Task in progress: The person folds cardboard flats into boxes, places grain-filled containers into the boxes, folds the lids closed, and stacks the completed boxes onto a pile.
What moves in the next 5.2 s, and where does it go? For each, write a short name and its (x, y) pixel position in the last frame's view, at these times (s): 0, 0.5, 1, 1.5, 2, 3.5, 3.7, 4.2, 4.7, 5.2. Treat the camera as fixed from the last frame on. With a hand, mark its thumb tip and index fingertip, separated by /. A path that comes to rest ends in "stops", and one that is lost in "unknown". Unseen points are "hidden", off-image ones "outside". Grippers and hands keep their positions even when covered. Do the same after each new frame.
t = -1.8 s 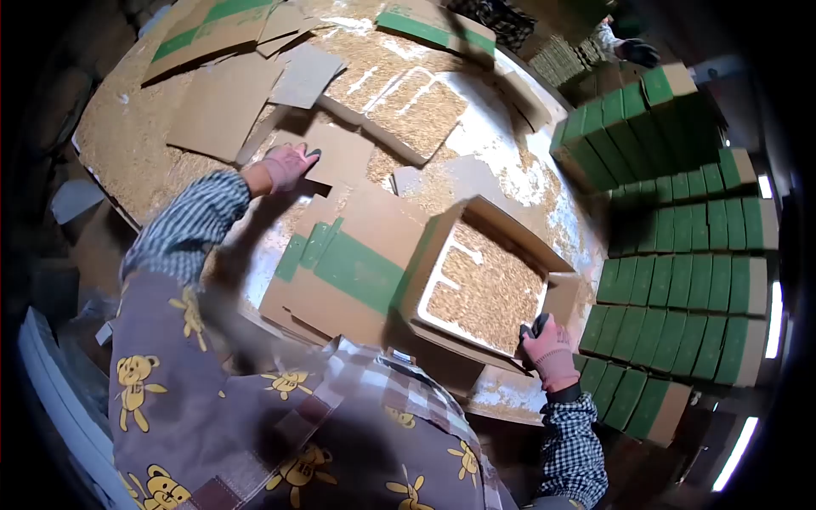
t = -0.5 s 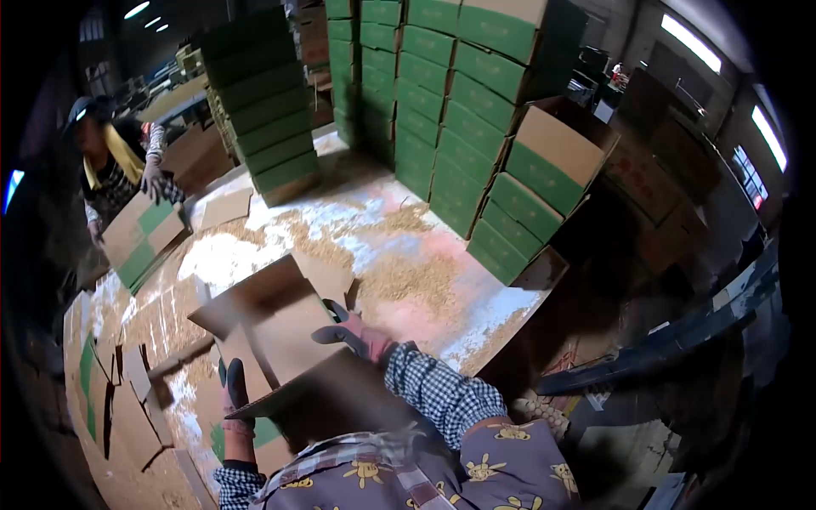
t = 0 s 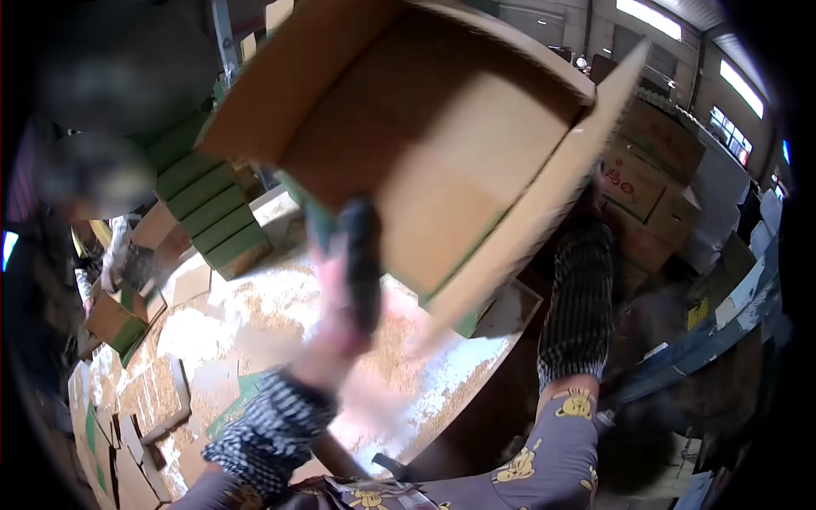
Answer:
green and brown cardboard box: (427, 159) (444, 164) (460, 169) stops
green and brown cardboard box: (223, 493) (223, 493) (231, 458) (197, 491) (198, 507) (182, 490) (200, 491) (169, 497) outside (158, 487)
white foam tray of grain: hidden hidden outside outside outside outside outside outside (181, 464) (202, 469)
left hand: (360, 251)/(331, 212) (249, 363)/(237, 343) outside/(230, 489) (195, 506)/(186, 489) outside (237, 502)/(241, 498) outside outside outside/(130, 496) (159, 481)/(155, 474)
right hand: (592, 154)/(581, 150) (502, 313)/(526, 294) (264, 403)/(257, 385) (159, 462)/(137, 433) (173, 452)/(153, 437) (250, 450)/(251, 434) (263, 454)/(265, 439) (217, 450)/(197, 422) (251, 445)/(232, 420) (208, 459)/(190, 420)

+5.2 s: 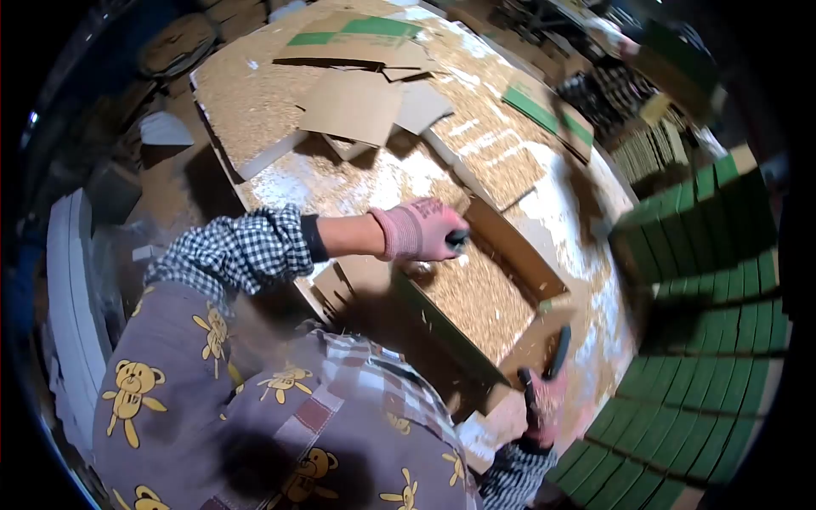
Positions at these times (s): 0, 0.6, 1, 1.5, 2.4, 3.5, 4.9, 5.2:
green and brown cardboard box: (478, 300) (490, 291) (491, 319) (469, 301) hidden hidden hidden hidden
plain cardboard sheet: (351, 106) (367, 152) (479, 297) (453, 302) hidden hidden hidden hidden
green and brown cardboard box: (394, 259) (394, 259) hidden hidden hidden (470, 330) (471, 308) (457, 336)
left hand: (446, 244)/(448, 226) (391, 158)/(401, 144) (464, 349)/(489, 329) (430, 261)/(433, 257) unknown
right hand: (529, 368)/(564, 331) (539, 351)/(563, 331) (545, 356)/(558, 339) (504, 351)/(534, 337) unknown

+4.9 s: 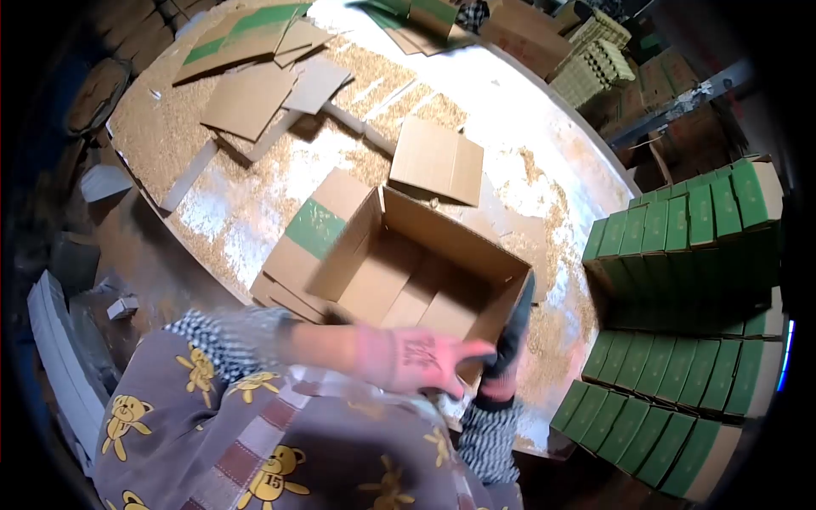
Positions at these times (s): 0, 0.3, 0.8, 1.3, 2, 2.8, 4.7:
green and brown cardboard box: (421, 274) (408, 305) (527, 421) stops
white foam tray of grain: (427, 127) (427, 127) (427, 127) (453, 119) (421, 263) (457, 279) hidden
plain cardboard sheet: (437, 162) (437, 162) (430, 113) (455, 95) (470, 243) (467, 227) (554, 410)
left hand: (430, 388)/(459, 381) (333, 251)/(326, 192) (348, 136)/(352, 142) (416, 88)/(407, 83) (377, 209)/(376, 204) (383, 249)/(394, 205) (566, 375)/(551, 348)
right hand: (503, 321)/(515, 296) (503, 223)/(521, 205) (451, 97)/(453, 98) (496, 107)/(493, 111) (545, 291)/(523, 276) (541, 219)/(521, 216) (513, 326)/(522, 313)

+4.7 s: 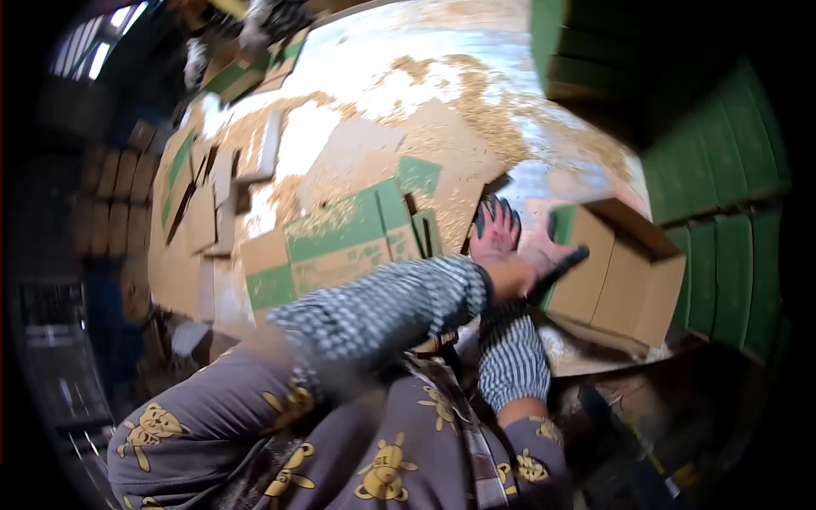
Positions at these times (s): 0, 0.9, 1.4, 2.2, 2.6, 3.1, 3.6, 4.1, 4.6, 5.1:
green and brown cardboard box: (334, 249) (276, 310) (249, 272) (251, 282) (243, 279) (229, 272) (244, 278) (239, 286) (238, 324) (223, 276)
white foam tray of grain: hidden (174, 295) (174, 295) (174, 295) (174, 295) (174, 295) (208, 282) (192, 298) (244, 263) (254, 271)
left hand: (579, 248)/(554, 222) (207, 332)/(219, 320) (168, 277)/(182, 254) (217, 307)/(217, 289) (209, 286)/(216, 258) (243, 341)/(242, 333) (199, 306)/(201, 317) (177, 330)/(179, 319) (189, 276)/(199, 249) (194, 229)/(181, 212)
right hand: (491, 226)/(498, 204) (257, 297)/(284, 246) (232, 226)/(243, 193) (230, 241)/(204, 214) (235, 324)/(217, 275) (271, 316)/(278, 281) (280, 290)/(283, 252) (291, 266)/(275, 231) (310, 282)/(320, 241) (266, 274)/(267, 241)

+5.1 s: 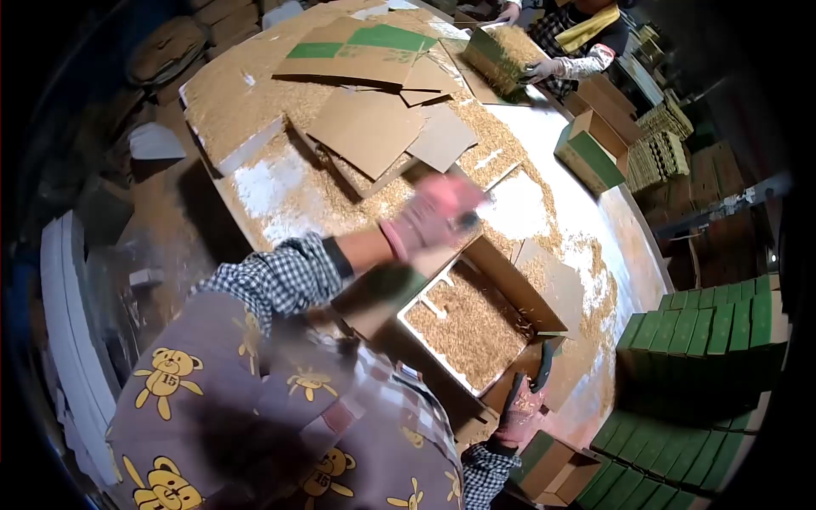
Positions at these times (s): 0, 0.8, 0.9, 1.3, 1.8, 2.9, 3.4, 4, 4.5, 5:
green and brown cardboard box: (472, 325) (494, 351) (489, 353) (466, 330) (559, 401) (582, 449) stops
plain cardboard sheet: (366, 127) (487, 342) (482, 346) (463, 341) (567, 402) (592, 466) stops
green and brown cardboard box: (396, 280) (396, 280) (396, 280) (396, 280) (396, 280) (447, 319) (480, 383) (457, 355) (474, 376) (475, 356)
left hand: (468, 223)/(476, 183) (475, 377)/(502, 352) (461, 358)/(490, 338) (434, 305)/(432, 292) (486, 360)/(485, 349) (457, 370)/(472, 344) (416, 425)/(450, 416) (430, 344)/(445, 327) (471, 357)/(497, 349) (419, 364)/(454, 314)
right hand: (521, 374)/(541, 351) (533, 373)/(558, 359) (530, 373)/(553, 361) (497, 362)/(529, 344) (548, 495)/(541, 499) (506, 453)/(517, 447) (555, 439)/(579, 429) (572, 365)/(591, 352) (572, 373)/(610, 359) (535, 360)/(571, 342)

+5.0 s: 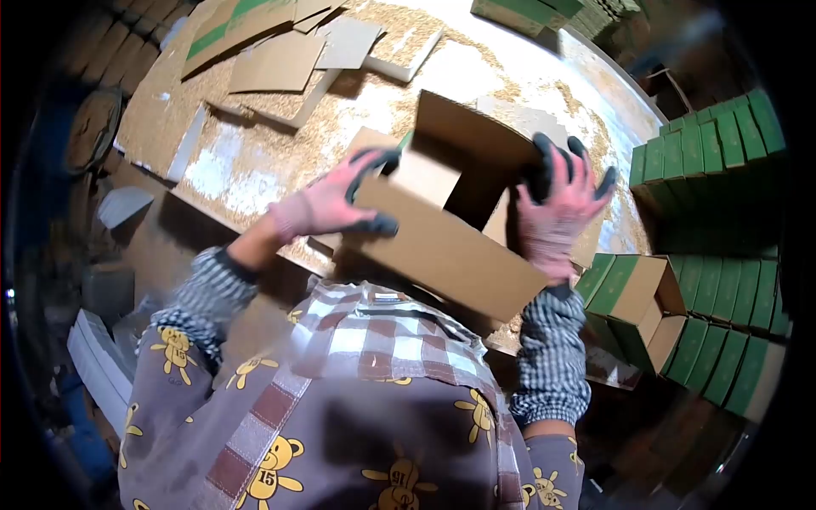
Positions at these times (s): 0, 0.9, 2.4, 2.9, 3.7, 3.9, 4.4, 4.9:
green and brown cardboard box: (446, 210) (437, 197) (418, 263) (424, 179) (452, 203) (454, 201) (464, 204) (672, 303)
white foam tray of grain: (287, 102) (287, 102) (437, 182) (483, 244) (483, 244) hidden hidden hidden
plain cardboard sheet: (277, 62) (277, 62) (277, 62) (277, 62) (460, 204) (461, 208) (478, 218) (676, 304)
left hand: (377, 235)/(396, 169) (367, 144)/(373, 117) (375, 149)/(380, 117) (373, 105)/(396, 78) (433, 251)/(458, 228) (430, 228)/(458, 208) (413, 172)/(411, 174) (645, 284)/(660, 282)
right hand: (515, 188)/(544, 149) (508, 239)/(522, 193) (515, 249)/(525, 206) (518, 223)/(538, 177) (530, 211)/(546, 192) (539, 211)/(544, 193) (521, 243)/(545, 221) (637, 377)/(643, 363)

